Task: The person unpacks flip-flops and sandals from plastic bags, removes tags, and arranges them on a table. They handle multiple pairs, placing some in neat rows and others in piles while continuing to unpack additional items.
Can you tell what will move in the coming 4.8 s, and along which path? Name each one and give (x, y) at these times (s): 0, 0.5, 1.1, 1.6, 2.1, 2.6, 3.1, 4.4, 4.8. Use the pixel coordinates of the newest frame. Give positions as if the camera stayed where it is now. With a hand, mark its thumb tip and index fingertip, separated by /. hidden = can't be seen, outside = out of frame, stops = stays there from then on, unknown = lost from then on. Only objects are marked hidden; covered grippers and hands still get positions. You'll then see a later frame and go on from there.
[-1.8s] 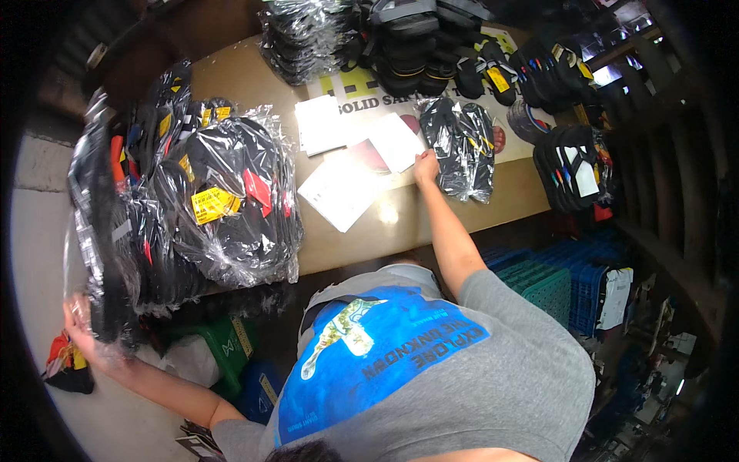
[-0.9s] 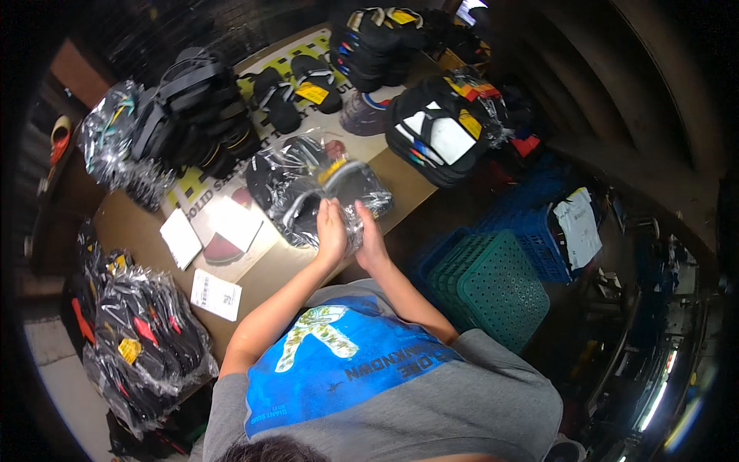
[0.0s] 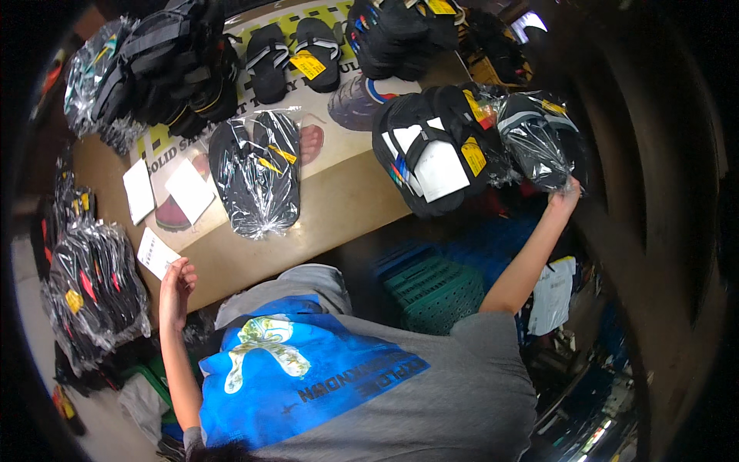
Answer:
bagged black flip-flops with grey straps: (539, 141) (507, 130) (486, 127) (486, 127) (486, 127) hidden hidden hidden hidden
left hand: (175, 263)/(186, 260) (174, 284)/(183, 282) (185, 300)/(192, 299) (175, 310)/(180, 307) (135, 324)/(137, 313) (90, 301)/(90, 302) (90, 324)/(91, 322) (168, 412)/(178, 402) (169, 401)/(185, 389)
right hand: (568, 173)/(562, 162) (521, 158)/(516, 158) (514, 140)/(518, 130) (292, 185)/(305, 173) (209, 224)/(214, 212) (195, 223)/(200, 211) (144, 238)/(146, 229) (144, 329)/(146, 334) (135, 358)/(139, 355)

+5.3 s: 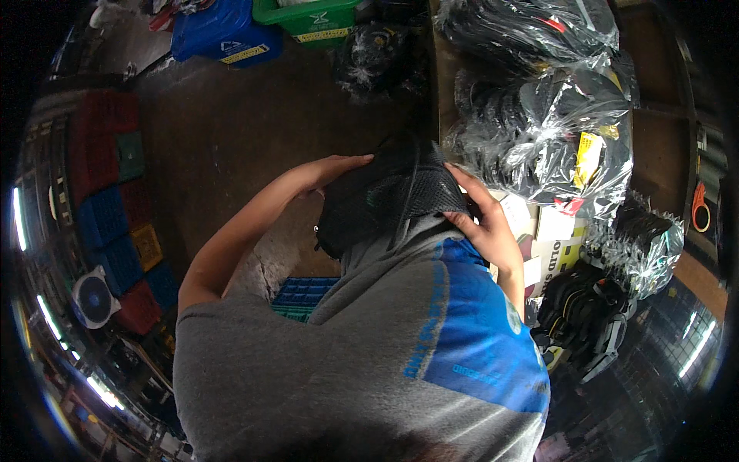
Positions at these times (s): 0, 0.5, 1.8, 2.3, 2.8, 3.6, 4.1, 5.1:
left hand: (371, 157)/(366, 168) (373, 154)/(366, 165) (376, 152)/(368, 158) (374, 151)/(366, 155) (369, 152)/(373, 153) (340, 161)/(364, 160) (329, 156)/(355, 156) (340, 170)/(341, 186)
right hand: (452, 215)/(452, 167) (456, 204)/(452, 164) (467, 193)/(465, 169) (467, 192)/(466, 170) (465, 193)/(465, 168) (400, 171)/(403, 143) (390, 170)/(394, 140) (443, 211)/(440, 187)

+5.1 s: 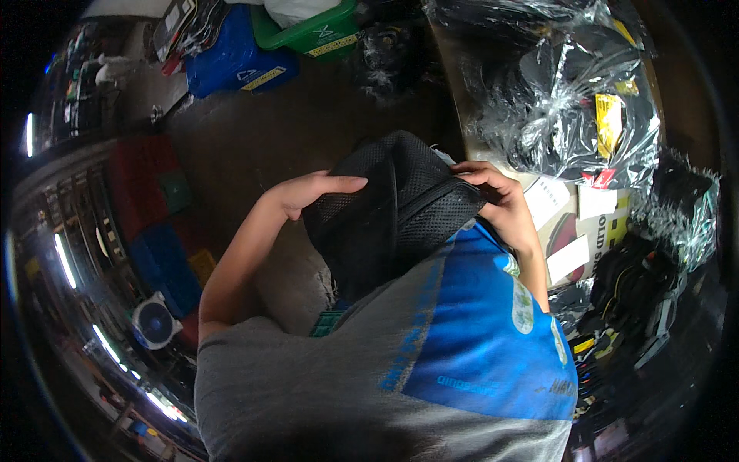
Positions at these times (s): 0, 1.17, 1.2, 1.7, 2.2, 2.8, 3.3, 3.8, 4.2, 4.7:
stack of bagged black flip-flops with yellow and red tags: (572, 110) (572, 110) (572, 110) (572, 110) (572, 110) (572, 110) (580, 104) (581, 96) (599, 101) (586, 142)
left hand: (358, 181)/(365, 194) (399, 39)/(400, 45) (418, 27)/(419, 29) (560, 120)/(588, 87) (531, 15)/outside outside (532, 13)/(526, 28) outside/(525, 16) (539, 11)/(531, 21) (562, 72)/(547, 80)
right hand: (464, 205)/(456, 181) (528, 211)/(519, 203) (534, 217)/(523, 212) (528, 223)/(523, 218) (539, 211)/(540, 204) (535, 216)/(535, 207) (529, 123)/(575, 137) (516, 132)/(533, 153) (521, 106)/(553, 135) (573, 175)/(571, 169)

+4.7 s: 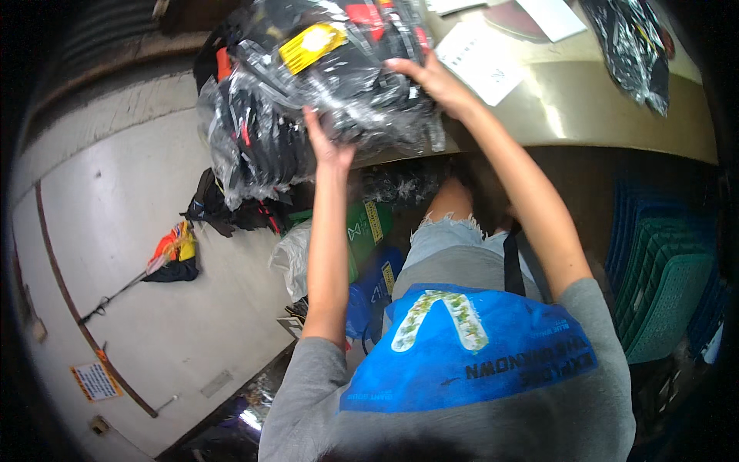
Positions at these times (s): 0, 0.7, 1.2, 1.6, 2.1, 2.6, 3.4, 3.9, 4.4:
white paper slip: (554, 16) (554, 16) (554, 16) (554, 16) (554, 16) (554, 16) (554, 16) (546, 15) (577, 78)
stack of bagged black flip-flops with yellow and red tags: (346, 69) (372, 47) stops
stack of bagged flip-flops with grey band: (254, 139) (250, 131) (254, 138) (246, 136) (237, 143) (257, 132) (244, 133) stops
bagged black flip-flops with yellow tag: hidden hidden hidden hidden (284, 118) (254, 118) (305, 80) (331, 65) outside
left hand: (301, 108)/(332, 95) (208, 155)/(224, 145) (212, 150)/(227, 138) (217, 137)/(233, 123) (216, 150)/(230, 135) (217, 139)/(234, 121) (203, 142)/(200, 135) (302, 105)/(278, 117) outside
right hand: (390, 70)/(412, 44) (251, 182)/(290, 136) (254, 179)/(272, 146) (292, 138)/(302, 130) (259, 150)/(264, 136) (251, 189)/(244, 169) (492, 24)/(489, 17) (549, 30)/(578, 36) (591, 87)/(581, 71)

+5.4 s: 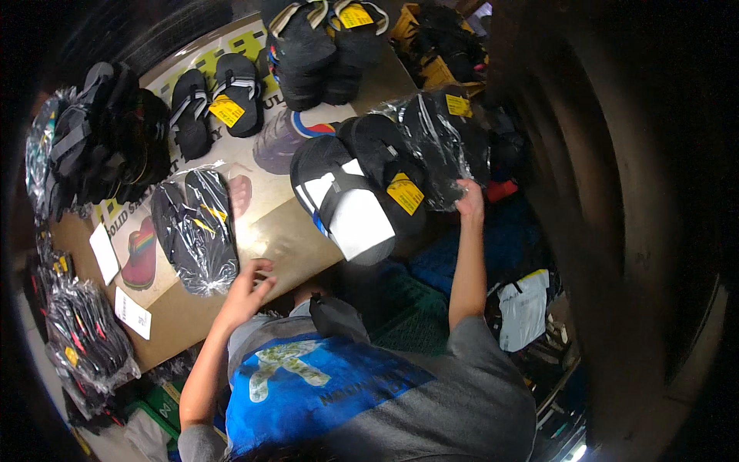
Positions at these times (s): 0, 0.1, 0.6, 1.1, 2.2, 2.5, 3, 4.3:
stack of white shipping labels: (133, 313) (133, 313) (133, 313) (134, 307) (135, 371) (135, 345) (143, 307) (132, 319)
bagged black flip-flops with yellow tag: (445, 144) (446, 145) (454, 127) (450, 136) stops
stack of black flip-flops with tan striped straps: (323, 49) (323, 49) (323, 49) (323, 49) (323, 49) (323, 49) (323, 49) (346, 49)
left hand: (273, 281)/(270, 266) (241, 282)/(237, 271) (185, 322)/(181, 318) (144, 292)/(124, 313) (105, 348)/(126, 315) (101, 333)/(118, 289) (148, 313)/(160, 315) (277, 51)/(277, 77)
right hand: (462, 179)/(455, 172) (464, 179)/(459, 174) (443, 125)/(456, 121) (151, 297)/(148, 285) (115, 308)/(118, 282) (157, 335)/(163, 331) (183, 297)/(189, 280) (410, 56)/(403, 62)

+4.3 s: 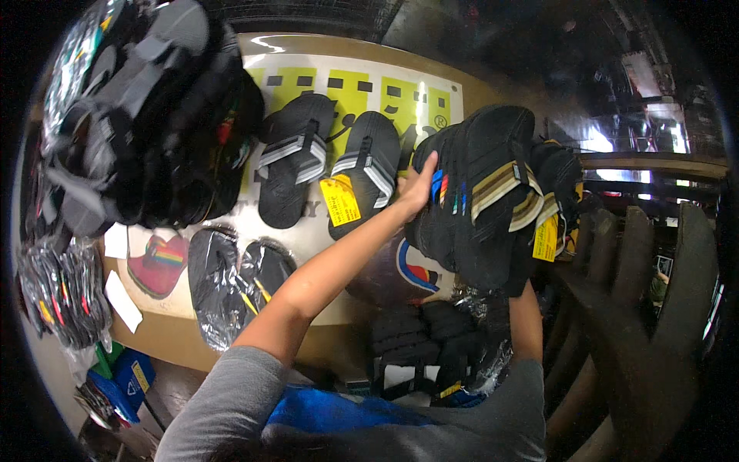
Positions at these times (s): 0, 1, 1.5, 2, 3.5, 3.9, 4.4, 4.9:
stack of black flip-flops with tan striped straps: (494, 199) (379, 158) (394, 159) (358, 189) (354, 160) (358, 167) stops
pair of grey strapped sandals: (127, 115) (127, 115) (127, 115) (127, 115) (127, 115) (126, 107) (112, 354) (232, 291)
left hand: (436, 156)/(409, 166) (288, 113)/(315, 118) (241, 253)/(248, 225) (57, 170)/(48, 153) (256, 211)/(270, 191) (107, 193)/(95, 115) (132, 431)/(89, 403) (247, 349)/(239, 333)
right hand: (530, 223)/(519, 218) (442, 183)/(420, 176) (539, 160)/(519, 148) (455, 147)/(515, 129) (451, 176)/(420, 164) (487, 239)/(485, 221) (404, 406)/(409, 380) (103, 182)/(136, 121)

